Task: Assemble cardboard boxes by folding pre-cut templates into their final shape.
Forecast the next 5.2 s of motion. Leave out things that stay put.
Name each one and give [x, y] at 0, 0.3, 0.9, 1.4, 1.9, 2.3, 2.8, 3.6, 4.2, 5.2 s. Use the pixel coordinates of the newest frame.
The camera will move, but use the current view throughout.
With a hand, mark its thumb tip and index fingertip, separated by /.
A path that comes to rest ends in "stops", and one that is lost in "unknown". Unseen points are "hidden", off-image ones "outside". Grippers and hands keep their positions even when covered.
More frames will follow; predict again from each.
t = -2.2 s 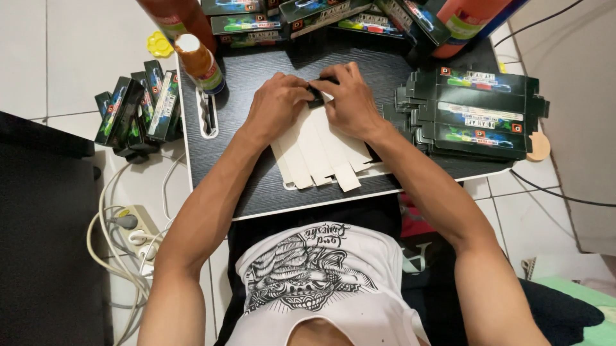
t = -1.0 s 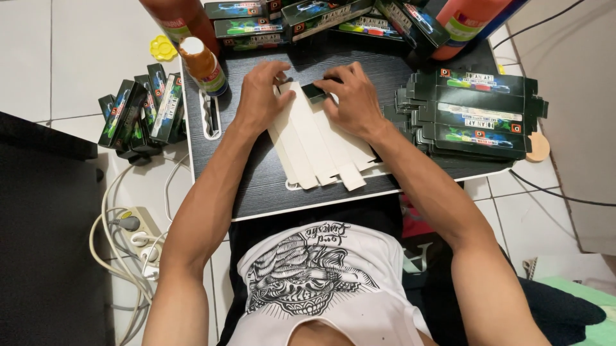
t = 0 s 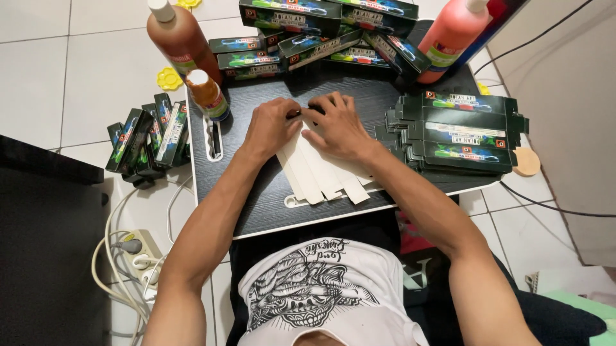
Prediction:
dark green printed cardboard box template with white inside: [321, 159] [321, 158] [320, 158] [319, 157] [320, 149] [322, 149] [321, 151] [326, 146] [315, 143] [323, 138]
left hand: [296, 123]/[300, 109] [296, 123]/[299, 113] [298, 125]/[297, 114] [297, 124]/[299, 110] [285, 120]/[285, 106] [294, 125]/[286, 123] [289, 110]/[286, 106] [282, 89]/[288, 80] [290, 97]/[282, 79] [291, 99]/[286, 96]
right hand: [306, 131]/[301, 114] [305, 129]/[301, 119] [304, 129]/[300, 115] [303, 129]/[299, 113] [304, 121]/[303, 105] [305, 122]/[303, 105] [307, 121]/[308, 90] [303, 123]/[312, 102] [331, 108]/[321, 80] [325, 121]/[325, 82]

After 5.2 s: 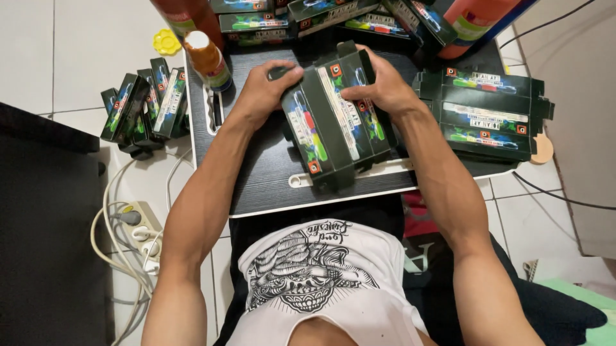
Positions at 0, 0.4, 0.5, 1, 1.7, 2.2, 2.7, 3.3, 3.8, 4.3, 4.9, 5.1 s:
dark green printed cardboard box template with white inside: [335, 117] [334, 125] [334, 123] [331, 128] [332, 130] [332, 128] [331, 130] [332, 129] [331, 131] [331, 130] [337, 134] [338, 131]
left hand: [302, 73]/[296, 69] [297, 91]/[285, 62] [292, 91]/[283, 62] [301, 101]/[296, 94] [293, 84]/[292, 75] [297, 85]/[284, 61] [293, 90]/[300, 76] [302, 97]/[300, 94] [310, 101]/[301, 97] [317, 111]/[311, 98] [302, 83]/[307, 75] [307, 79]/[303, 75]
right hand: [338, 98]/[340, 55] [337, 103]/[346, 59] [338, 102]/[350, 56] [314, 115]/[315, 91] [313, 114]/[315, 91] [312, 117]/[312, 91] [310, 117]/[315, 87] [315, 114]/[312, 95] [314, 117]/[311, 90] [320, 108]/[313, 91] [313, 106]/[314, 88] [313, 106]/[313, 87]

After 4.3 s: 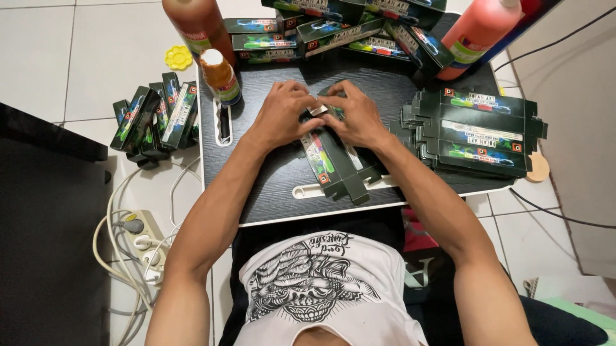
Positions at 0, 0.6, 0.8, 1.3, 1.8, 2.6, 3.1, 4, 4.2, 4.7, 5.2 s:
left hand: [322, 122]/[316, 110] [309, 96]/[314, 88] [314, 92]/[310, 89] [314, 98]/[312, 87] [302, 78]/[303, 82] [313, 100]/[308, 77] [314, 101]/[316, 97] [316, 106]/[318, 95] [314, 101]/[319, 90] [311, 98]/[316, 92] [317, 102]/[312, 100]
right hand: [325, 120]/[319, 103] [319, 118]/[320, 101] [319, 118]/[319, 100] [317, 119]/[318, 100] [330, 99]/[348, 67] [334, 102]/[341, 76] [333, 104]/[335, 79] [335, 109]/[329, 81] [333, 108]/[324, 81] [328, 104]/[327, 87] [331, 108]/[327, 98]

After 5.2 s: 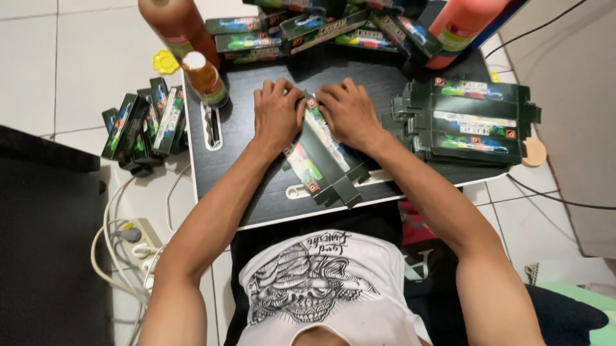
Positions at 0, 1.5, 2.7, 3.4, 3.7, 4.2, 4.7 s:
dark green printed cardboard box template with white inside: [322, 143] [361, 91] [311, 141] stops
left hand: [305, 104]/[300, 102] [310, 117]/[311, 101] [298, 91]/[288, 87] [312, 113]/[300, 101] [310, 117]/[298, 111] [290, 108]/[280, 89] [283, 91]/[273, 74]
right hand: [320, 109]/[315, 100] [431, 52]/[440, 57] [317, 123]/[328, 104] [313, 109]/[303, 94] [312, 104]/[310, 92] [311, 110]/[304, 96] [304, 117]/[306, 96]

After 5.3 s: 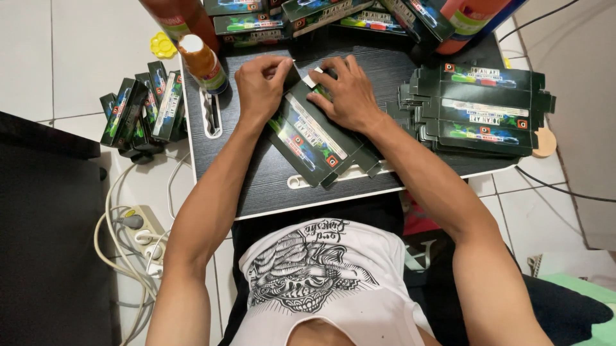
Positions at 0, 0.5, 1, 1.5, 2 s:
left hand: [291, 60]/[291, 61] [299, 71]/[294, 63] [317, 108]/[303, 103] [308, 103]/[300, 99] [300, 88]/[287, 71]
right hand: [308, 96]/[311, 73] [308, 95]/[311, 74] [320, 79]/[316, 70] [310, 89]/[304, 79] [316, 92]/[316, 73]

